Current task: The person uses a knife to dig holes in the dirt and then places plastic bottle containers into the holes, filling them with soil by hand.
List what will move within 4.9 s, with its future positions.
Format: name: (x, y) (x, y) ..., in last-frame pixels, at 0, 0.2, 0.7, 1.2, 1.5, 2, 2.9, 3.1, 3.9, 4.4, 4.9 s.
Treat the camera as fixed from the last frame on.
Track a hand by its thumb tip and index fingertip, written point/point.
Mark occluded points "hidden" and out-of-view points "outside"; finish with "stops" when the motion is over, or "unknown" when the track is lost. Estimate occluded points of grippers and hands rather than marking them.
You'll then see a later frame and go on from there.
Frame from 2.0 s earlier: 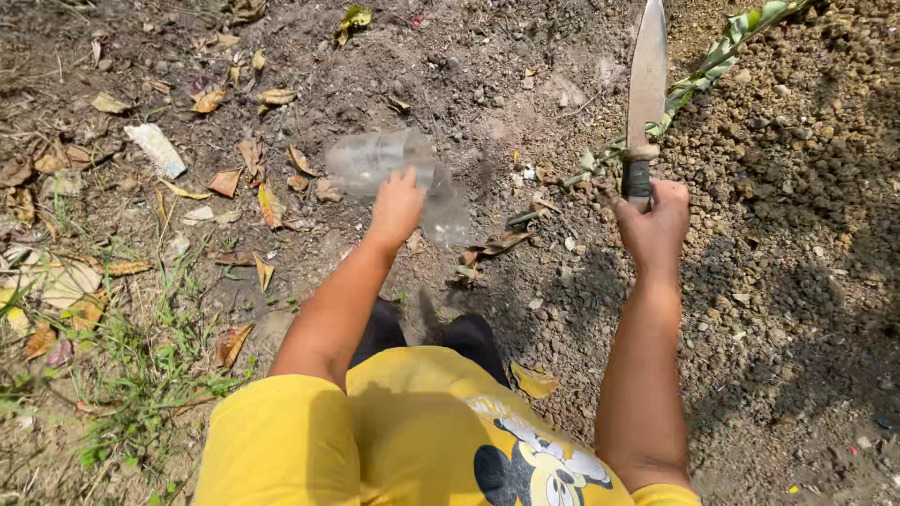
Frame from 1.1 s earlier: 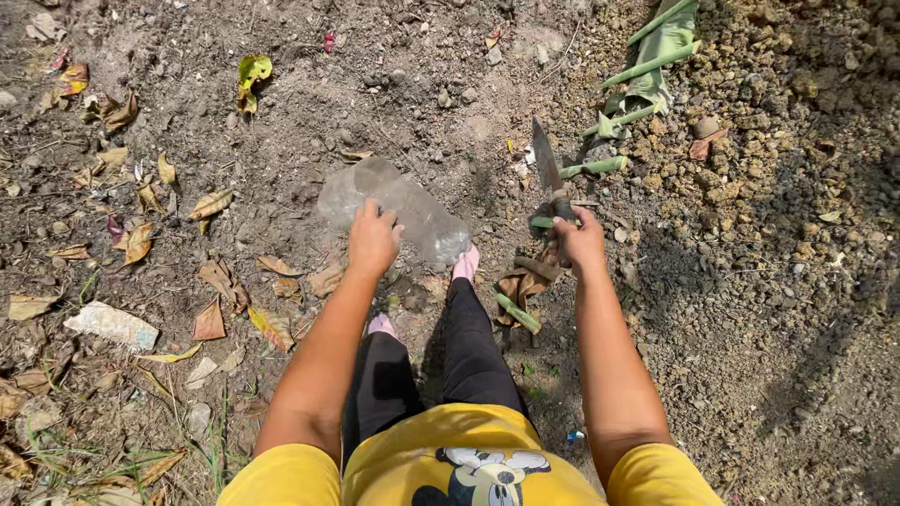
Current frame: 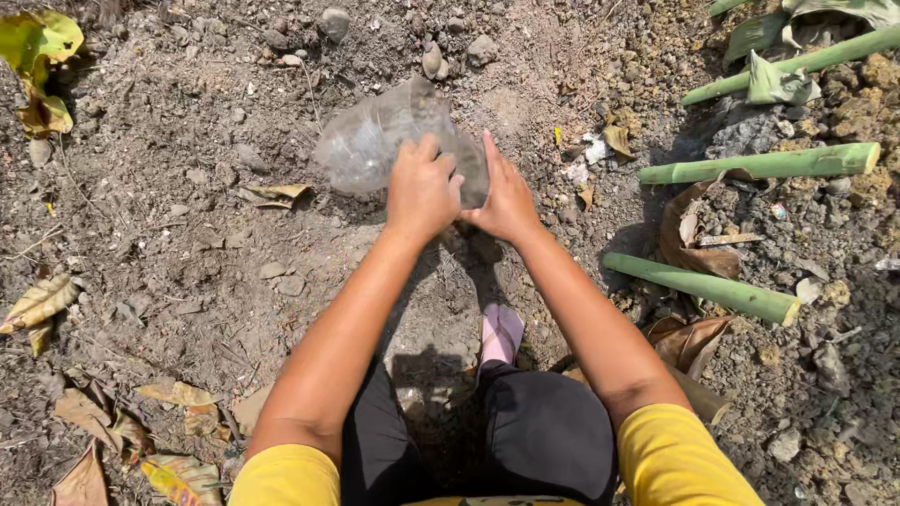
large knife with dark handle: (474, 198) (448, 192) stops
larger clear cut plastic bottle: (377, 138) (405, 102) (365, 106) (371, 120) (315, 130) (281, 159) (126, 220) (67, 194) (155, 238) stops
smaller clear cut plastic bottle: (464, 169) (555, 147) (555, 155) (454, 35) (498, 37) (470, 59) (356, 135) (375, 183) (359, 164) (392, 169) (367, 153)
left hand: (459, 179)/(452, 168) (437, 160)/(432, 137) (377, 165)/(375, 146) (377, 177)/(379, 160) (336, 191)/(332, 172) (318, 199)/(302, 178) (169, 172)/(155, 165) (178, 167)/(170, 154) (332, 139)/(329, 130) (252, 76)/(214, 50) (337, 133)/(335, 122)
right hand: (458, 219)/(488, 130) (544, 179)/(585, 124) (554, 179)/(580, 133) (471, 69)/(484, 3) (483, 85)/(522, 7) (494, 85)/(499, 29) (377, 187)/(389, 113) (389, 221)/(395, 154) (377, 199)/(381, 131) (401, 208)/(416, 137) (381, 193)/(392, 123)

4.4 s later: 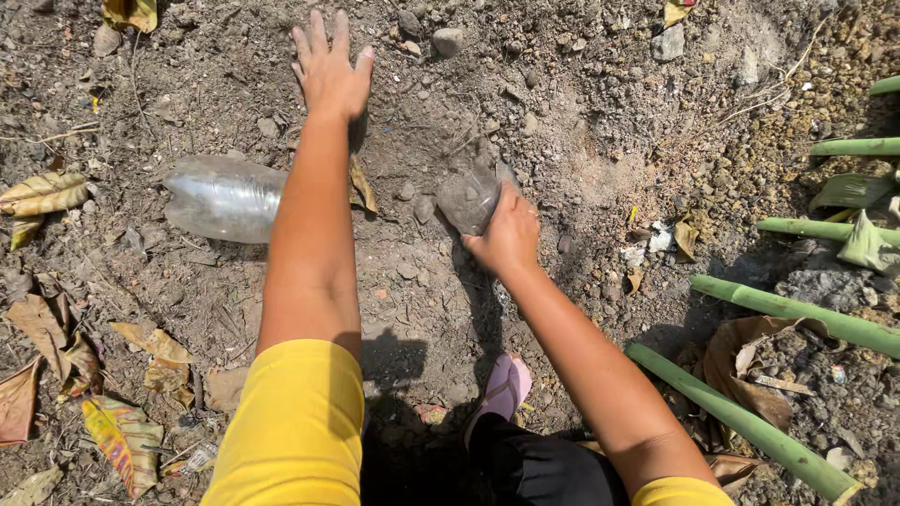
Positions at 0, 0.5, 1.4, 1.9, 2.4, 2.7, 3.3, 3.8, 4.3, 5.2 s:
large knife with dark handle: (534, 240) (534, 240) (534, 240) (534, 240) (534, 240) (534, 240) (530, 242) (542, 223) (565, 158) (458, 155)
larger clear cut plastic bottle: (232, 200) (232, 200) (232, 200) (232, 200) (232, 200) (232, 200) (247, 177) (249, 175) (249, 175) (352, 112)
smaller clear cut plastic bottle: (471, 194) (451, 169) (475, 197) (476, 188) (418, 189) (392, 214) (341, 257) (345, 254) (337, 243) (330, 243)
left hand: (368, 55)/(340, 14) (429, 140)/(428, 127) (394, 149)/(374, 123) (452, 171)/(451, 136) (377, 169)/(363, 172) (363, 214)/(348, 192) (257, 212)/(276, 158) (299, 244)/(302, 235) (306, 218)/(299, 208) (340, 168)/(306, 85)
right hand: (467, 236)/(510, 173) (452, 214)/(491, 151) (481, 249)/(510, 186) (473, 244)/(508, 179) (394, 242)/(449, 158) (472, 256)/(486, 205) (539, 300)/(554, 276) (550, 281)/(566, 263) (597, 209)/(619, 170) (469, 175)/(486, 147)

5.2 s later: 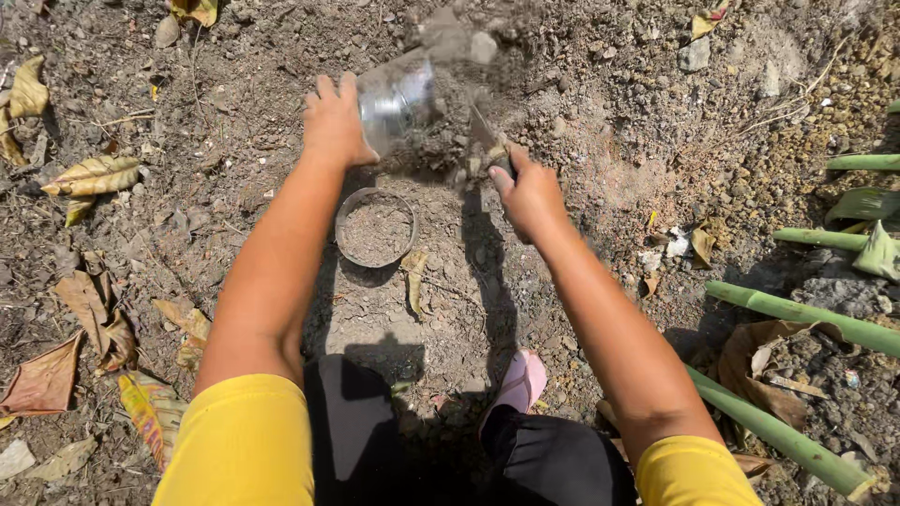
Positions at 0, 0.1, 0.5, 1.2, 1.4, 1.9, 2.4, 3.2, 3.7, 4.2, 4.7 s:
large knife with dark handle: (489, 143) (472, 131) (504, 4) (460, 52) (578, 25) (468, 116) (324, 104) (499, 148) (435, 156) (470, 42) (452, 73)
larger clear cut plastic bottle: (382, 105) (357, 106) (350, 83) (343, 109) (352, 86) (351, 105) (291, 108) (367, 121) (350, 107) (315, 67) (338, 90)
left hand: (370, 159)/(341, 79) (358, 162)/(325, 85) (351, 140)/(293, 67) (336, 167)/(293, 89) (337, 149)/(297, 71) (345, 161)/(294, 79) (328, 157)/(242, 89) (350, 169)/(336, 70) (360, 167)/(314, 70) (339, 119)/(276, 70) (371, 131)/(290, 55)
right hand: (496, 165)/(512, 138) (494, 168)/(507, 131) (527, 41)/(547, 15) (516, 92)/(520, 39) (584, 69)/(613, 33) (472, 134)/(484, 117) (397, 136)/(401, 71) (495, 165)/(502, 167) (455, 181)/(474, 163) (505, 80)/(520, 37) (465, 107)/(470, 90)

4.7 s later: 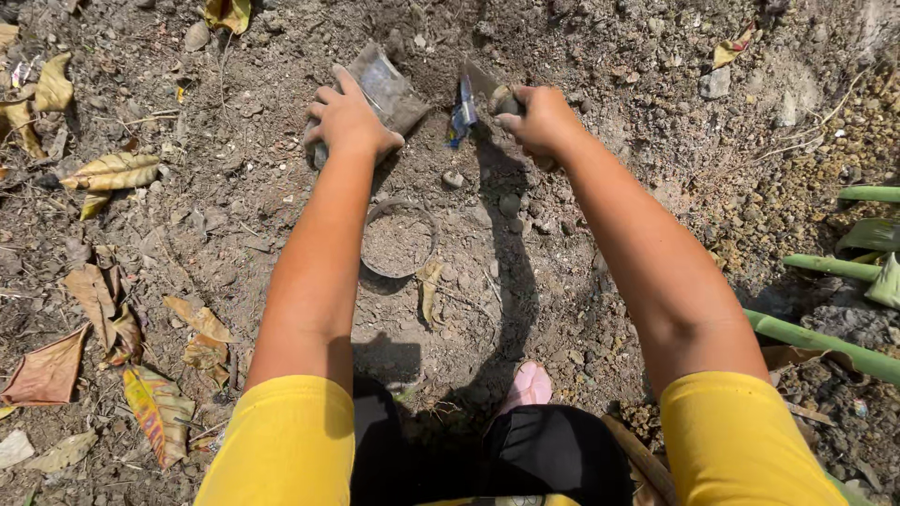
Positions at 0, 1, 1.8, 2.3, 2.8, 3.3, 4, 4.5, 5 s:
large knife with dark handle: (492, 93) (431, 176) (469, 188) (469, 188) hidden hidden hidden hidden hidden
larger clear cut plastic bottle: (374, 98) (335, 145) (292, 217) outside hidden outside hidden hidden hidden
smaller clear cut plastic bottle: (397, 240) (397, 240) (430, 254) outside hidden outside hidden hidden hidden
left hand: (403, 142)/(331, 61) (318, 184)/(322, 181) (282, 296)/(290, 285) outside unknown
right hand: (499, 126)/(504, 110) (445, 228)/(467, 177) (471, 256)/(471, 253) outside outside outside outside unknown

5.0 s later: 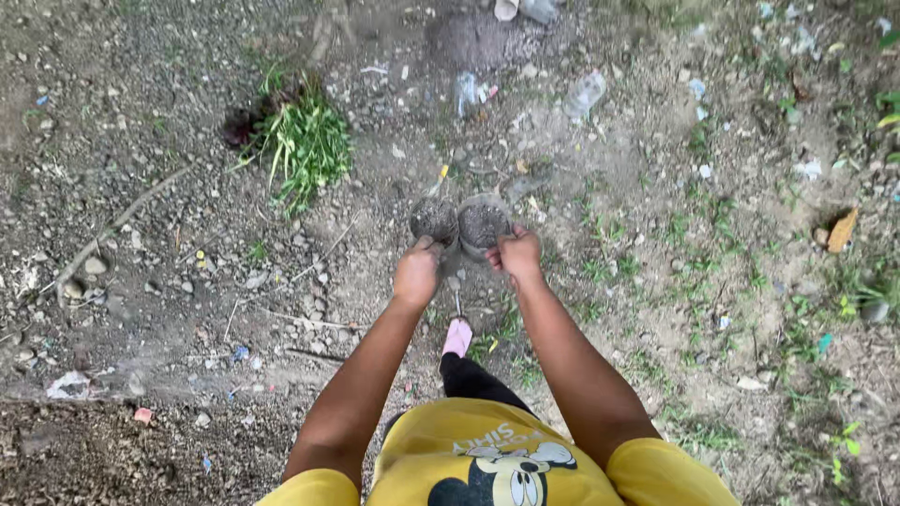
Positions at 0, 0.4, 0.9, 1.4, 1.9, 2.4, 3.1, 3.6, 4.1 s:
larger clear cut plastic bottle: (435, 228) (383, 98) outside outside (451, 21) (464, 47) (462, 12) outside outside
smaller clear cut plastic bottle: (484, 226) (427, 81) outside outside (485, 3) outside stops
left hand: (437, 252)/(440, 249) (382, 130)/(393, 124) (411, 8)/(414, 9) (439, 2)/(445, 2) (452, 42)/(450, 40) (463, 50)/(462, 57) (439, 67)/(432, 67) (442, 60)/(437, 59) (449, 67)/(451, 61)
right hand: (502, 229)/(503, 215) (455, 117)/(455, 113) (479, 45)/(487, 44) (505, 33)/(509, 33) (498, 69)/(500, 73) (455, 71)/(484, 63) (469, 43)/(489, 32) (471, 12)/outside (494, 18)/(520, 17)

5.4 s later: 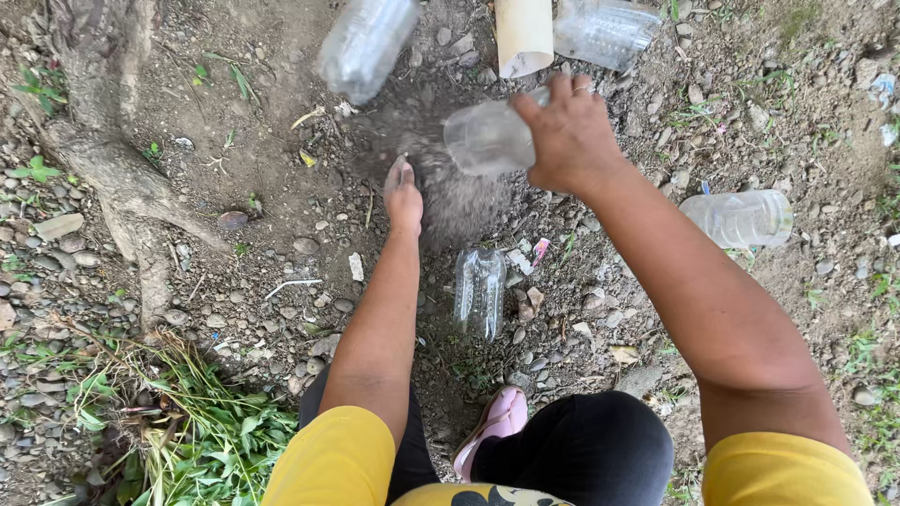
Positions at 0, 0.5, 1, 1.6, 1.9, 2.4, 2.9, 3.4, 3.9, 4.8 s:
larger clear cut plastic bottle: (367, 42) (367, 42) (357, 31) hidden hidden hidden hidden hidden hidden outside
smaller clear cut plastic bottle: (499, 136) (515, 153) (573, 136) hidden hidden hidden hidden hidden hidden outside
left hand: (408, 163)/(405, 153) (400, 150)/(383, 120) (366, 93)/(296, 75) (868, 367)/(686, 126) unknown
right hand: (547, 167)/(517, 101) (541, 204)/(532, 134) (562, 213)/(601, 152) outside unknown

